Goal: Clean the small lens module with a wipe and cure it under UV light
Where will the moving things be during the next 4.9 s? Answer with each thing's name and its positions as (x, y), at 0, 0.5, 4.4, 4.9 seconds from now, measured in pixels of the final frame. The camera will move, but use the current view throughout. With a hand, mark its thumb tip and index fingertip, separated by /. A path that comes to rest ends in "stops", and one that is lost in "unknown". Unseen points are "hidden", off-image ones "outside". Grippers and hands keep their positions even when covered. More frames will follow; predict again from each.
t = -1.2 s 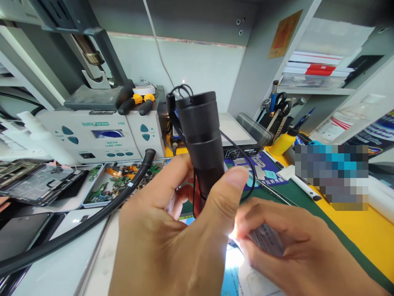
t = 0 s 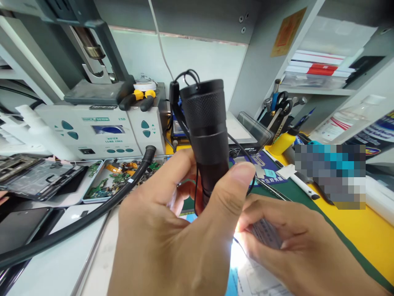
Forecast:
black flashlight: (212, 155) (213, 154) (222, 208) (198, 157)
small white wipe: hidden hidden (305, 215) (247, 222)
left hand: (235, 164)/(231, 164) (237, 161)/(234, 163) (292, 198)/(252, 217) (238, 149)/(235, 178)
right hand: (241, 231)/(237, 238) (242, 230)/(240, 239) (299, 222)/(281, 229) (237, 236)/(239, 242)

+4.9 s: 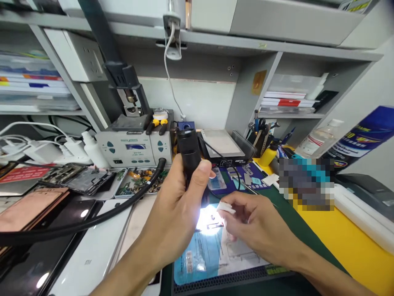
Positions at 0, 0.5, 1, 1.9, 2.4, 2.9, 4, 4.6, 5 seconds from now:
black flashlight: (192, 163) (199, 171) (198, 168) (198, 174) (198, 169) (197, 165) stops
left hand: (207, 159)/(211, 174) (212, 174)/(211, 187) (210, 174)/(208, 183) (214, 172)/(204, 176) unknown
right hand: (218, 215)/(220, 220) (221, 215)/(222, 223) (223, 210)/(220, 206) (226, 207)/(219, 209) (230, 215)/(220, 214) (224, 214)/(220, 205) (222, 220)/(230, 216) stops

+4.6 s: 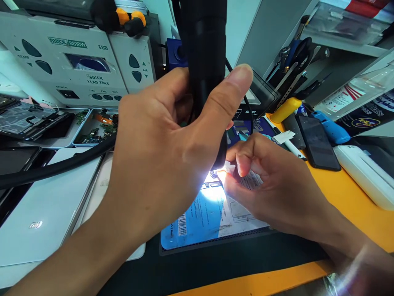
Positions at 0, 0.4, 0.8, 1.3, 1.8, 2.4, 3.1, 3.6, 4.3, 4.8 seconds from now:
black flashlight: (207, 76) (208, 76) (208, 75) (208, 73) (208, 71) (207, 68) stops
small white wipe: (227, 168) (228, 169) (228, 170) (228, 171) (227, 171) (227, 171) (228, 170) (233, 159) (228, 173) (229, 172)
left hand: (249, 76)/(232, 120) (252, 72)/(235, 116) (254, 72)/(232, 122) (255, 73)/(237, 112) (261, 62)/(239, 108) (260, 61)/(242, 115) (251, 65)/(236, 110) (242, 68)/(227, 116) (251, 67)/(231, 115) (254, 64)/(231, 118)
right hand: (228, 178)/(246, 175) (227, 179)/(246, 176) (226, 180)/(245, 177) (229, 182)/(246, 178) (229, 180)/(245, 179) (230, 179)/(245, 180) (230, 178)/(247, 180) (229, 170)/(257, 172) (229, 178)/(247, 183) (231, 179)/(248, 184)

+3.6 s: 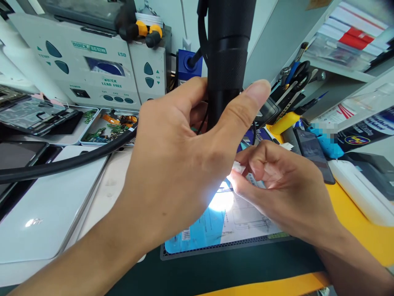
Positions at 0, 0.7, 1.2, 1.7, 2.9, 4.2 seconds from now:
black flashlight: (225, 84) (227, 84) (227, 85) (228, 84) (254, 86) (252, 88)
small white wipe: (238, 167) (232, 180) (233, 179) (233, 180) (231, 176) (235, 176)
left hand: (257, 88)/(239, 127) (266, 89)/(242, 127) (268, 86)/(242, 129) (271, 82)/(243, 128) (295, 87)/(271, 118) (302, 90)/(275, 112)
right hand: (233, 177)/(261, 181) (232, 184)/(252, 191) (235, 186)/(252, 192) (234, 184)/(252, 191) (232, 184)/(257, 194) (240, 183)/(264, 191)

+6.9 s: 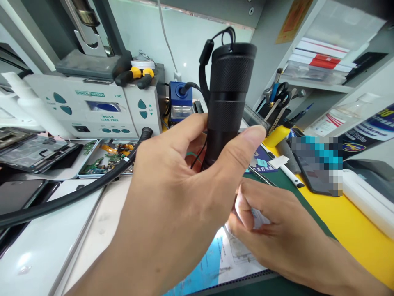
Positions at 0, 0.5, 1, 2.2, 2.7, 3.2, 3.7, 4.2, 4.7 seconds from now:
black flashlight: (224, 122) (223, 118) (225, 116) (223, 123) (221, 136) (218, 138) (221, 137) (223, 135) (223, 134)
left hand: (258, 128)/(247, 145) (255, 128)/(246, 140) (257, 126)/(245, 138) (258, 128)/(250, 126) (253, 138)/(248, 143) (250, 134)/(225, 143) (263, 128)/(230, 137) (259, 130)/(236, 137) (259, 131)/(239, 127)
right hand: (235, 209)/(259, 227) (231, 197)/(222, 196) (227, 205)/(218, 204) (234, 201)/(223, 198) (235, 202)/(225, 203) (232, 204)/(220, 205) (228, 205)/(216, 202) (229, 204)/(217, 201) (230, 203)/(219, 200)

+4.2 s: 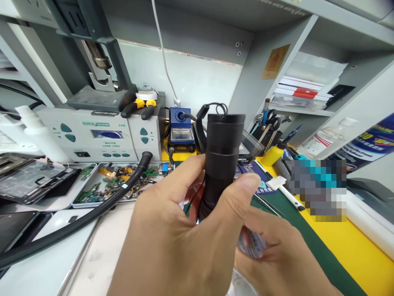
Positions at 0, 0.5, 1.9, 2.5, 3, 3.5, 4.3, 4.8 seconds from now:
black flashlight: (220, 171) (220, 171) (222, 169) (224, 167) (224, 167) (216, 173) (204, 184) (194, 187)
left hand: (252, 173)/(232, 171) (252, 173)/(234, 163) (256, 175)/(232, 161) (254, 174)/(239, 162) (271, 176)/(242, 162) unknown
right hand: (229, 236)/(217, 233) (230, 235)/(219, 232) (230, 239)/(219, 237) (230, 244)/(220, 240) (227, 243)/(219, 240) (226, 238)/(220, 237) (234, 221)/(233, 223) (236, 223)/(230, 214)

